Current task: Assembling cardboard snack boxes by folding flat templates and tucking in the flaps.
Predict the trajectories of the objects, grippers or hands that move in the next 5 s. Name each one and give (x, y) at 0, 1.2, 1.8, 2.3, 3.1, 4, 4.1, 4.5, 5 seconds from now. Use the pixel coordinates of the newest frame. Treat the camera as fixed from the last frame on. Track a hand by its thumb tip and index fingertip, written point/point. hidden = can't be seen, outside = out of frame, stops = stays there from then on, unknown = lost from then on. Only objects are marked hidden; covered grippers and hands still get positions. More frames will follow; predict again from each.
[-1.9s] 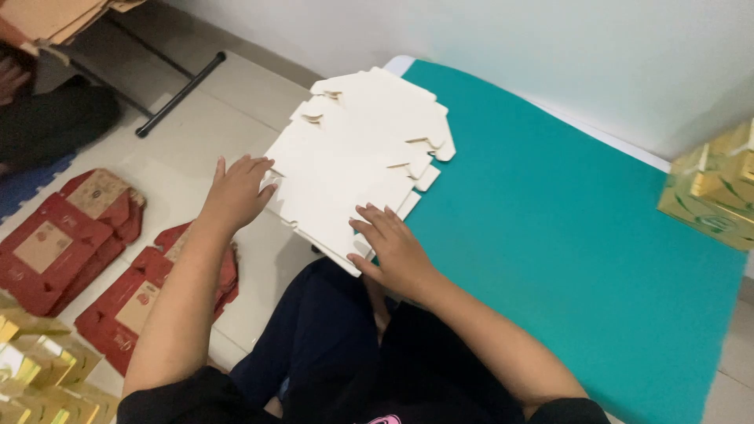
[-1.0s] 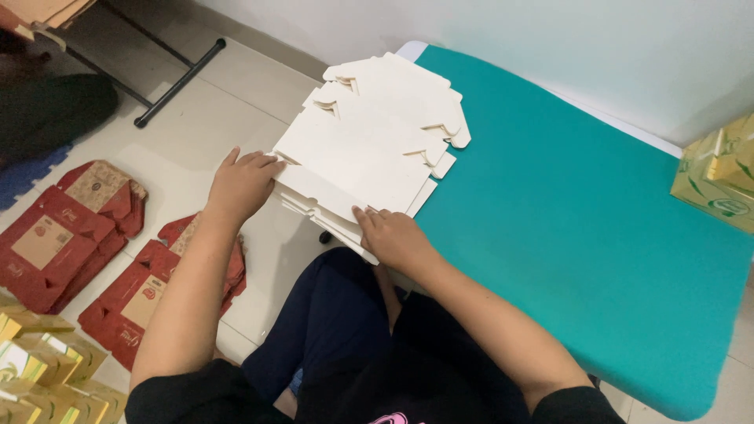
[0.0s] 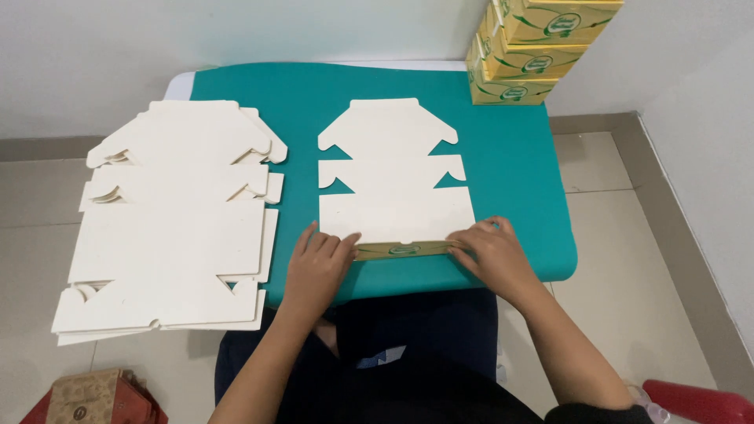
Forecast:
white and yellow cardboard box template: (391, 183) (398, 183) (398, 182) (406, 192) (411, 188) stops
left hand: (358, 249)/(355, 235) (411, 310)/(380, 242) (399, 281)/(372, 226) (428, 292)/(412, 241) (428, 277)/(399, 228) (417, 294)/(378, 234) (418, 294)/(379, 233) (414, 290)/(379, 233) (372, 224)/(332, 197)
right hand: (455, 251)/(449, 242) (389, 265)/(385, 238) (429, 251)/(421, 236) (450, 195)/(447, 189) (442, 237)/(432, 225) (453, 239)/(446, 229) (464, 240)/(457, 229) (409, 242)/(401, 229) (443, 235)/(457, 198)

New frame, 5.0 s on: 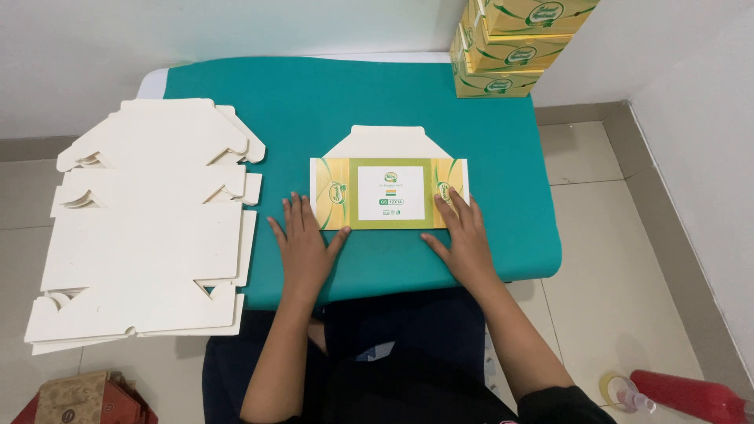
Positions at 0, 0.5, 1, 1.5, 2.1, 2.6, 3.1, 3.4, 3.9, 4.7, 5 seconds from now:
white and yellow cardboard box template: (390, 186) (403, 200) (386, 172) (384, 169) (384, 172) (381, 172) (400, 162) (437, 134) (424, 235) (424, 210) (423, 208)
left hand: (349, 225)/(307, 198) (329, 235)/(313, 214) (342, 196)/(303, 169) (404, 281)/(373, 236) (395, 264)/(374, 237) (390, 273)/(369, 240) (387, 272)/(377, 234) (347, 236)/(331, 200) (311, 245)/(291, 215) (305, 253)/(323, 237) (307, 226)/(309, 221)
right hand: (423, 234)/(436, 196) (470, 231)/(467, 215) (412, 245)/(411, 219) (386, 249)/(377, 230) (381, 247)/(375, 230) (452, 171)/(470, 160) (477, 150)/(479, 140) (485, 195)/(476, 196) (405, 299)/(388, 291) (386, 284)/(388, 266) (387, 280)/(388, 260)

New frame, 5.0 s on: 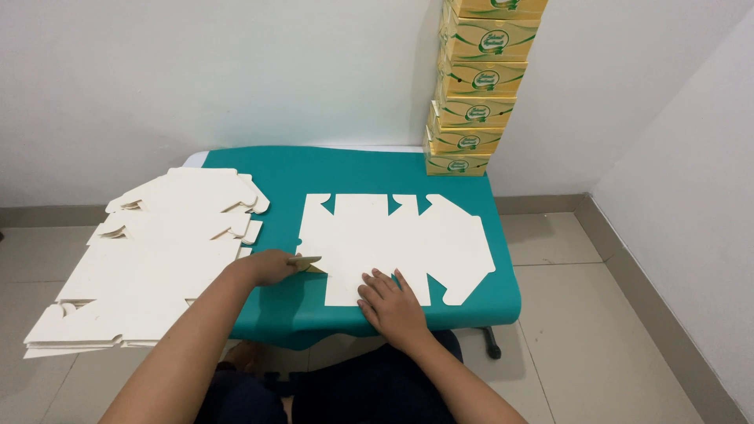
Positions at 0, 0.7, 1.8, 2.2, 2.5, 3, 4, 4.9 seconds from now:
white and yellow cardboard box template: (394, 247) (389, 244) (382, 237) (385, 235) (385, 233) (383, 235) (374, 238) (377, 238)
left hand: (295, 267)/(298, 266) (294, 263)/(288, 260) (338, 286)/(326, 265) (322, 285)/(319, 265) (321, 286)/(318, 262) (318, 289)/(326, 264) (315, 294)/(315, 271) (331, 301)/(328, 273)
right hand: (358, 302)/(361, 287) (359, 302)/(357, 286) (352, 303)/(353, 280) (321, 284)/(317, 269) (324, 279)/(321, 265) (344, 307)/(343, 278) (344, 281)/(342, 271) (385, 280)/(375, 268)

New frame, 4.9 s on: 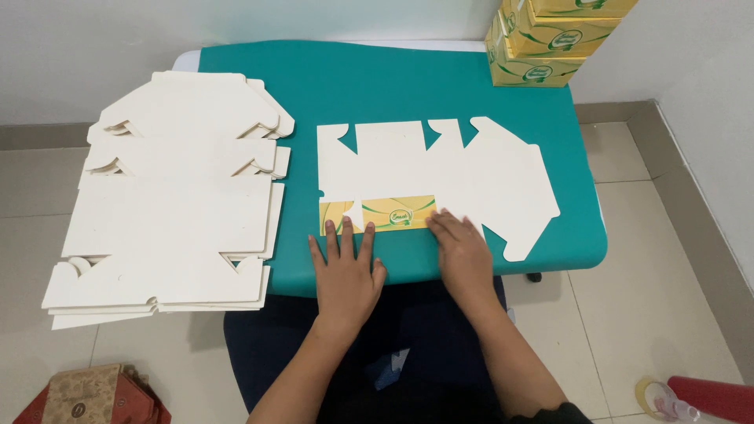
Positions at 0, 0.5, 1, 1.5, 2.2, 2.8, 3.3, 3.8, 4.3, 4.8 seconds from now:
white and yellow cardboard box template: (432, 185) (429, 185) (432, 182) (422, 182) (413, 179) (407, 177) (411, 179) (410, 173) stops
left hand: (378, 259)/(370, 225) (380, 252)/(368, 224) (396, 251)/(367, 226) (450, 273)/(428, 216) (446, 284)/(424, 219) (449, 283)/(421, 224) (447, 276)/(423, 225) (466, 248)/(455, 223) (457, 240)/(463, 211) (458, 239)/(461, 216)
right hand: (441, 236)/(428, 220) (390, 244)/(378, 224) (443, 245)/(428, 226) (445, 266)/(438, 229) (448, 217)/(465, 189) (446, 239)/(435, 222) (452, 254)/(455, 223) (465, 271)/(470, 226) (490, 210)/(515, 191) (470, 227)/(467, 213)

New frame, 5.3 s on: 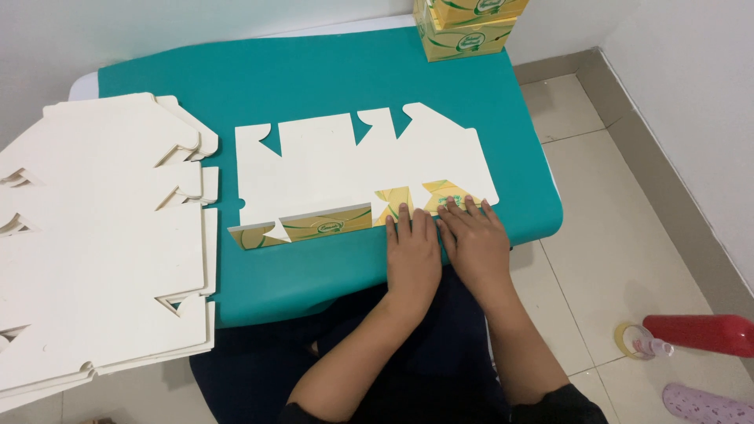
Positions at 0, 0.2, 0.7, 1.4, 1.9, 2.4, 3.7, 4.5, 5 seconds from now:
white and yellow cardboard box template: (363, 173) (360, 173) (355, 174) (353, 171) (359, 171) (416, 231) (387, 193) (392, 183) (393, 182)
left hand: (432, 236)/(428, 215) (430, 234)/(430, 211) (445, 239)/(445, 205) (448, 240)/(446, 206) (477, 242)/(472, 203) (391, 345)/(397, 333) (266, 214)/(265, 196) (284, 231)/(280, 197) (282, 228)/(283, 198)
right hand: (439, 221)/(438, 209) (451, 209)/(449, 201) (467, 207)/(478, 184) (460, 160)/(465, 146) (501, 214)/(501, 205) (418, 226)/(407, 213) (332, 280)/(332, 242) (303, 240)/(293, 231) (360, 234)/(343, 225)

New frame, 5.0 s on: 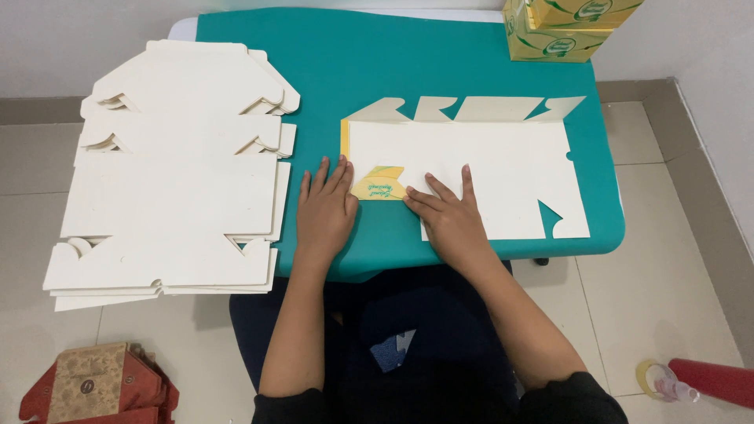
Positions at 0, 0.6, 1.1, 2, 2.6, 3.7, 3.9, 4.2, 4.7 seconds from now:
white and yellow cardboard box template: (462, 166) (462, 165) (461, 165) (456, 165) (459, 165) (436, 159) (437, 158) (437, 158) (429, 153)
left hand: (349, 193)/(351, 166) (347, 194)/(351, 166) (347, 193)/(350, 166) (376, 209)/(379, 172) (419, 229)/(424, 188) (441, 217)/(443, 189) (438, 217)/(443, 189) stops
right hand: (422, 210)/(406, 200) (417, 221)/(403, 204) (449, 216)/(447, 198) (433, 214)/(417, 199) (440, 211)/(426, 203) (471, 222)/(469, 206) (446, 240)/(443, 224) (447, 235)/(443, 212) (463, 190)/(466, 175)

